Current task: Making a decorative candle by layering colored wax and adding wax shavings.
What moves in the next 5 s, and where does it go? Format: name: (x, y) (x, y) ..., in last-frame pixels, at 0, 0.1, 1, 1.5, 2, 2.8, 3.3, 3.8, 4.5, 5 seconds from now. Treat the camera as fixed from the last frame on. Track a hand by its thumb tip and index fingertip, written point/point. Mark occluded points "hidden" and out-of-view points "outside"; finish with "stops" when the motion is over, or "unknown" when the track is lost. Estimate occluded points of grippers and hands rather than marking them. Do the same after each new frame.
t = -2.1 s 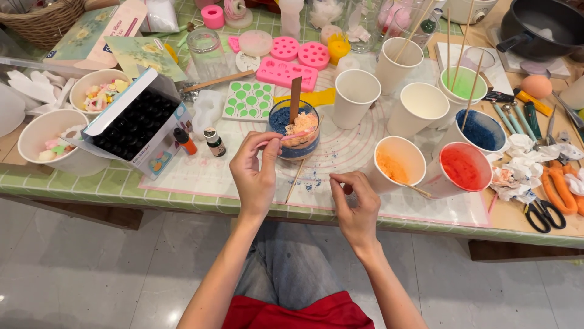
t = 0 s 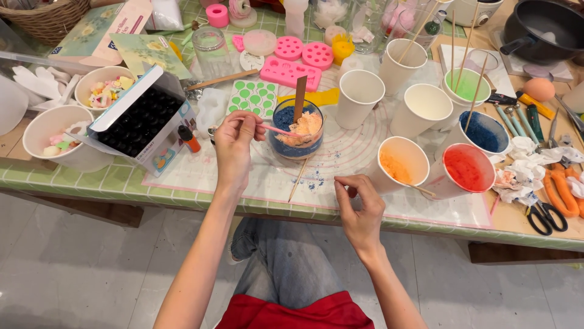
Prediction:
left hand: (251, 116)/(258, 119) (249, 115)/(256, 118) (251, 129)/(257, 130) (254, 129)/(260, 130) (256, 126)/(261, 129) (244, 116)/(250, 119) (248, 114)/(252, 117) (249, 108)/(252, 112) (252, 118)/(256, 120) (244, 114)/(249, 116)
right hand: (338, 184)/(339, 178) (338, 184)/(339, 178) (338, 184)/(339, 177) (337, 184)/(338, 178) (337, 184)/(338, 178) (337, 184)/(338, 179) (337, 184)/(338, 178) (338, 184)/(339, 178) (330, 180)/(330, 166) (313, 157)/(314, 134)

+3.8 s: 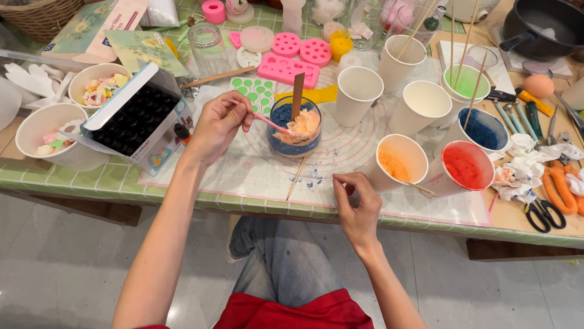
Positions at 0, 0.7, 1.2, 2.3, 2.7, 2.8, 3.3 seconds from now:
left hand: (246, 105)/(250, 110) (249, 115)/(254, 117) (241, 112)/(246, 113) (253, 113)/(260, 114) (262, 119)/(268, 121) (258, 117)/(264, 119) (249, 111)/(255, 115)
right hand: (336, 182)/(337, 176) (328, 178)/(328, 164) (311, 155)/(312, 131) (320, 173)/(323, 152) (322, 174)/(324, 157) stops

